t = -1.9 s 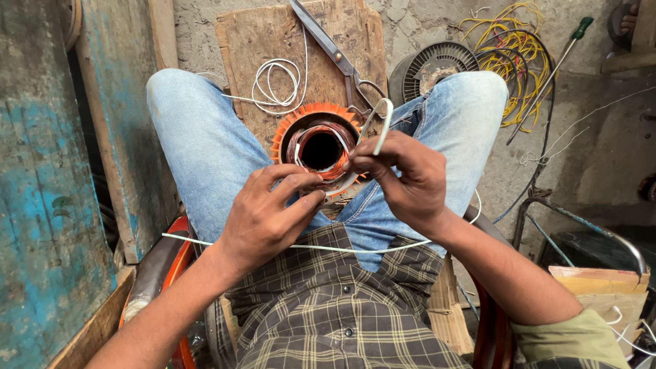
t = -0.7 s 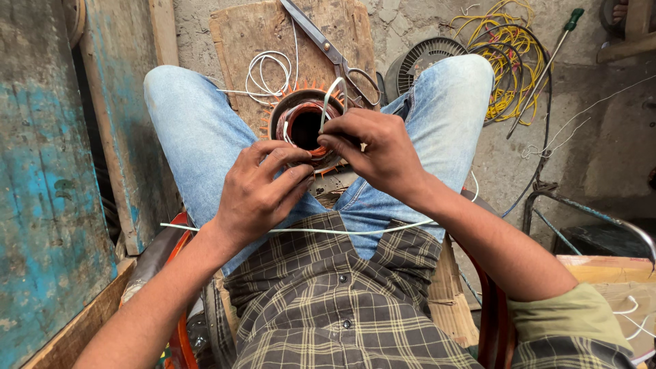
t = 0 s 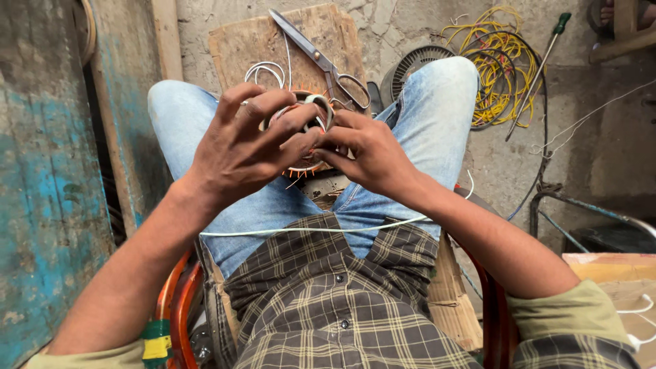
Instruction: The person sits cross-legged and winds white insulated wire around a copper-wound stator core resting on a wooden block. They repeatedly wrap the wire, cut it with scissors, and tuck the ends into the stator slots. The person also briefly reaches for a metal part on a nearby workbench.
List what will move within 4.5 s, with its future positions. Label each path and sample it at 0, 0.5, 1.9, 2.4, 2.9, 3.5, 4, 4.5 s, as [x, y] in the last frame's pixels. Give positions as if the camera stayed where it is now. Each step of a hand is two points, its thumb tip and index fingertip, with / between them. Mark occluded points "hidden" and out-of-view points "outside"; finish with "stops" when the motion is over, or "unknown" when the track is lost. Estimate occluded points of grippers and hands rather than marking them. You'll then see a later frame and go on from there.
copper-wound stator in orange finned housing: [302, 131] [311, 139] [300, 148] [301, 148] [303, 150] [303, 149] [296, 140] [299, 148]
short white insulating sleeve: [320, 101] hidden [318, 150] [315, 152] [317, 156] [317, 157] [316, 150] [317, 156]
left hand: [303, 143]/[318, 127] [304, 152]/[312, 146] [292, 149]/[311, 143] [290, 152]/[310, 141] [298, 154]/[305, 147] [309, 151]/[316, 146] [306, 137]/[318, 130] [303, 146]/[309, 143]
right hand: [320, 155]/[318, 141] [325, 180]/[320, 172] [339, 183]/[334, 177] [344, 193]/[339, 185] [345, 201]/[348, 188] [325, 180]/[321, 180] [325, 189]/[326, 192] [331, 186]/[319, 177]

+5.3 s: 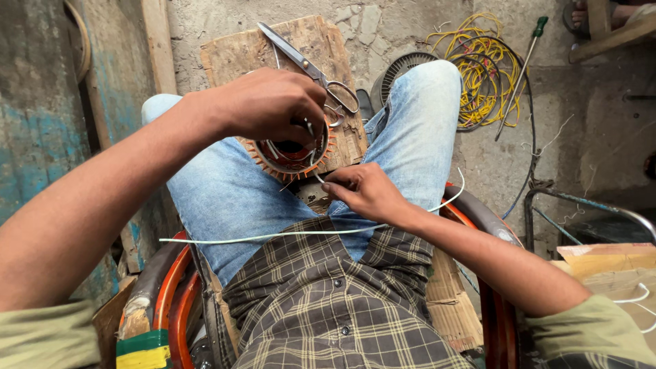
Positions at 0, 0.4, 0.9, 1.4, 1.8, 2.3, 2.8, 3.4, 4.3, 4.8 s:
left hand: [305, 142]/[314, 133] [302, 154]/[317, 148] [306, 143]/[321, 134] [315, 132]/[325, 125] [313, 145]/[316, 135] [315, 136]/[320, 124] [316, 131]/[311, 124] [317, 127]/[310, 118] [318, 125]/[309, 117] [316, 127]/[306, 114]
right hand: [327, 189]/[325, 186] [323, 192]/[320, 189] [320, 191]/[319, 185] [327, 187]/[327, 185] [330, 189]/[334, 194] [326, 184]/[322, 188] [324, 185]/[331, 194] [337, 148]/[338, 140] [324, 151]/[331, 144] [323, 150]/[322, 137]

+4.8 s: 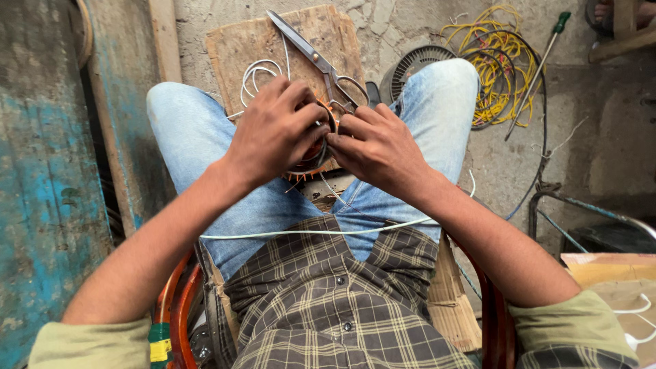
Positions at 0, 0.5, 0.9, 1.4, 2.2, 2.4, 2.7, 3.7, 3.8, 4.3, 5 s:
copper-wound stator in orange finned housing: [311, 144] [299, 129] [298, 128] [298, 136] [302, 135] [302, 134] stops
short white insulating sleeve: [322, 155] [332, 190] [328, 178] [337, 195] [325, 132] [326, 131] [318, 122] [320, 118] [321, 118] [324, 123] [333, 190]
left hand: [327, 128]/[317, 114] [312, 164]/[312, 143] [345, 192]/[312, 144] [341, 180]/[315, 154] [331, 198]/[318, 150] [317, 179]/[317, 147] [314, 171]/[317, 145] [304, 163]/[305, 141] [305, 163]/[308, 143] [305, 163]/[309, 143] [301, 166]/[304, 144]
right hand: [332, 152]/[333, 139] [332, 130]/[326, 130] [331, 128]/[322, 128] [327, 147]/[312, 128] [347, 154]/[331, 138] [345, 155]/[333, 136] [347, 158]/[324, 139] [340, 159]/[315, 141] [342, 159]/[316, 141] [341, 164]/[319, 147] [338, 165]/[314, 141]

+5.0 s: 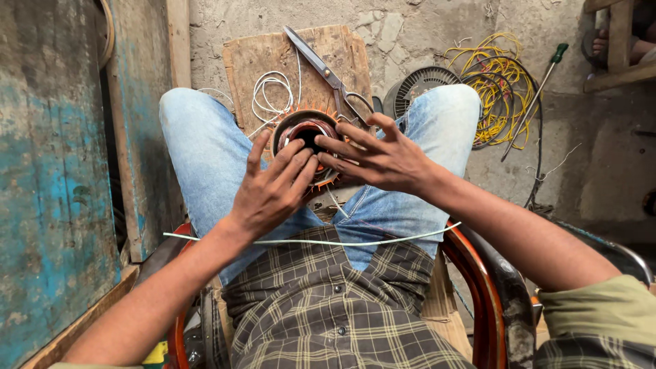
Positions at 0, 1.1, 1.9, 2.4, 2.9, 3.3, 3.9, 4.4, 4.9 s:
copper-wound stator in orange finned housing: [308, 141] [311, 144] [310, 152] [307, 158] stops
short white insulating sleeve: [336, 203] [337, 148] [330, 168] stops
left hand: [306, 178]/[311, 156] [306, 183]/[312, 162] [291, 196]/[316, 163] [291, 182]/[300, 173] [292, 172]/[291, 165] [275, 150]/[279, 145] [282, 165]/[281, 136] [289, 164]/[290, 149] [287, 166]/[289, 154]
right hand: [342, 179]/[321, 154] [335, 187]/[319, 161] [349, 199]/[355, 184] [334, 203]/[332, 194] [355, 204]/[355, 199] [303, 194]/[306, 169] [294, 164]/[292, 153] [399, 181]/[384, 167] [382, 271]/[373, 260]

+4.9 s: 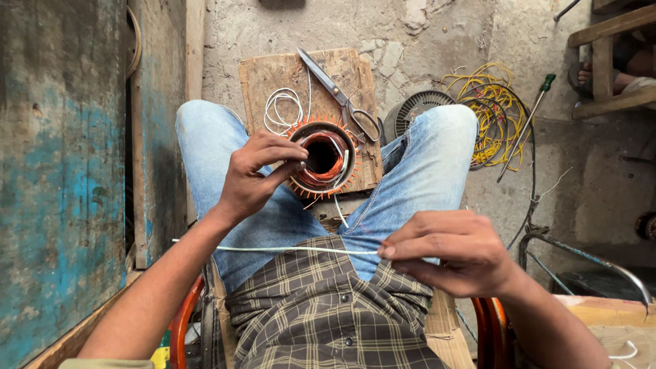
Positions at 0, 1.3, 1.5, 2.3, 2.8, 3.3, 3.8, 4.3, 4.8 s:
long coiled white insulating sleeve: [285, 109] [285, 109] [285, 109] [285, 109] [286, 109] [287, 108] [341, 52] [470, 168] [419, 155]
left hand: [302, 167]/[305, 154] [329, 108]/[335, 106] [346, 160]/[364, 156] [288, 147]/[295, 135] [288, 134]/[294, 128] [307, 162]/[314, 149] [305, 165]/[312, 152] [308, 163]/[317, 150] [310, 164]/[316, 151]
right hand: [396, 266]/[389, 253] [420, 195]/[422, 188] [425, 148]/[426, 142] [309, 83]/[313, 82] [317, 88]/[325, 80] [304, 89]/[317, 82] outside [336, 177]/[337, 165] [332, 164]/[332, 155]

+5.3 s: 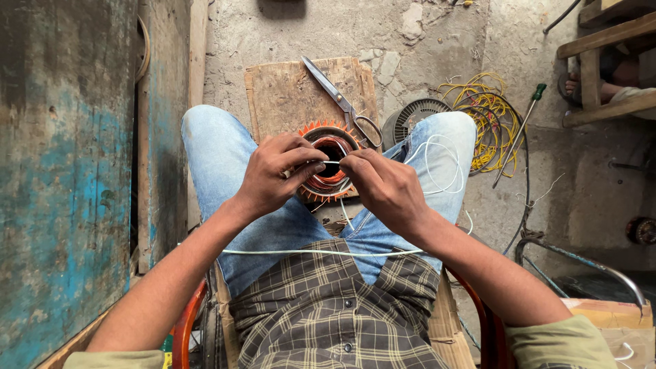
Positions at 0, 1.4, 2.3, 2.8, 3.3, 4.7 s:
long coiled white insulating sleeve: [437, 164] [434, 158] [468, 162] [473, 161] [433, 166] [336, 61]
large metal scissors: [340, 98] [340, 98] [340, 98] [340, 98] [340, 98] [351, 111]
left hand: [318, 167]/[321, 157] [320, 169]/[328, 158] [313, 170]/[323, 162] [312, 171]/[321, 164] [331, 174]/[332, 152] [270, 118]/[274, 120]
right hand: [346, 171]/[347, 162] [339, 172]/[336, 159] [396, 190]/[386, 191] [403, 195]/[395, 193] [411, 176]/[412, 170] [366, 143]/[369, 113]

